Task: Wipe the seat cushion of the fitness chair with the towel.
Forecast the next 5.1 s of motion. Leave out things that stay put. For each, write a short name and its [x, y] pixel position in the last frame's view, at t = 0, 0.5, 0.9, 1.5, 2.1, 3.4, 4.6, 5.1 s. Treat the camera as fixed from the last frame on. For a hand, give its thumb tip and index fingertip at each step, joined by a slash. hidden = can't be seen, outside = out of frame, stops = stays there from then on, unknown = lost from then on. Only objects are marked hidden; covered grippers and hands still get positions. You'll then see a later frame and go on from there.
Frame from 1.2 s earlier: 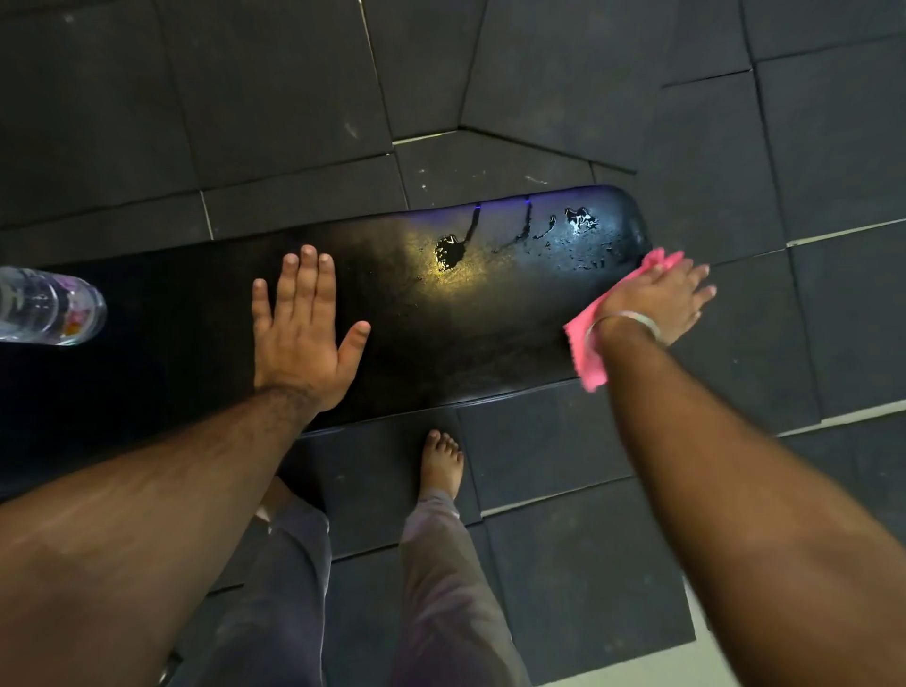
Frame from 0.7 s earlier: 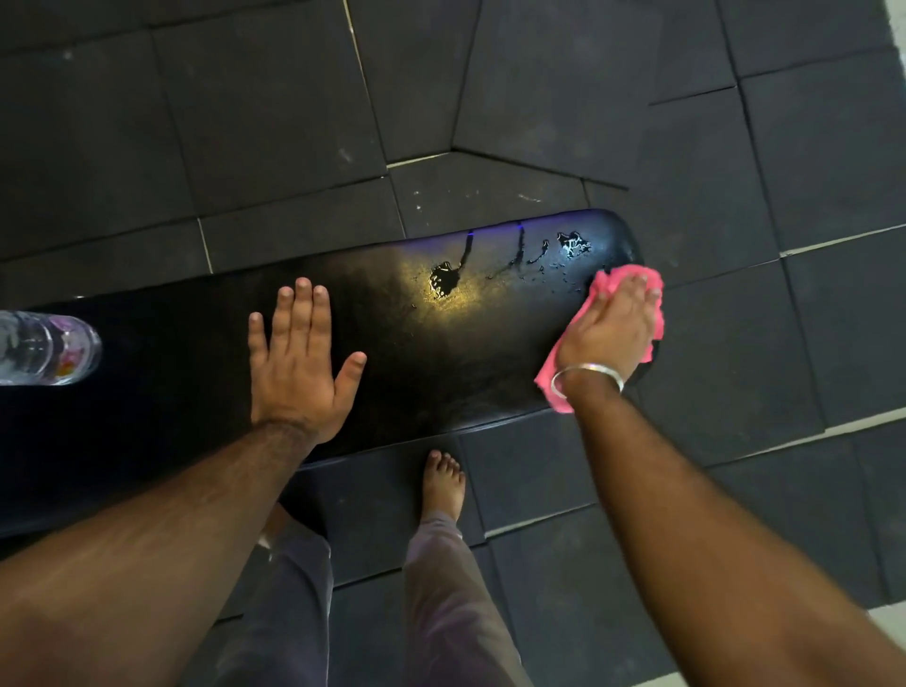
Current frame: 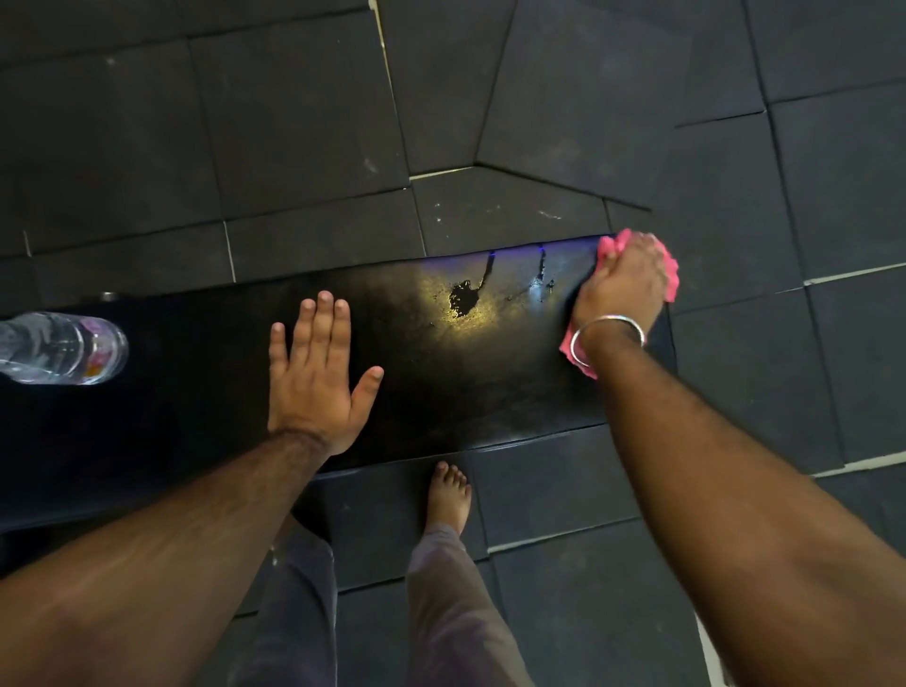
pink towel: [620, 295] [580, 346] [451, 309] [367, 358] [390, 312] [246, 458] outside outside
clear spray bottle with white and green nozzle: [50, 348] [50, 348] [50, 348] [50, 348] [50, 348] [55, 320] outside outside
left hand: [371, 364]/[332, 305] [371, 365]/[335, 306] [367, 368]/[338, 309] [296, 374]/[278, 317] [284, 371]/[276, 317] outside outside outside
right hand: [615, 254]/[630, 241] [569, 333]/[585, 300] [416, 309]/[412, 265] [351, 385]/[337, 335] [365, 318]/[364, 286] [246, 436]/[246, 407] outside outside

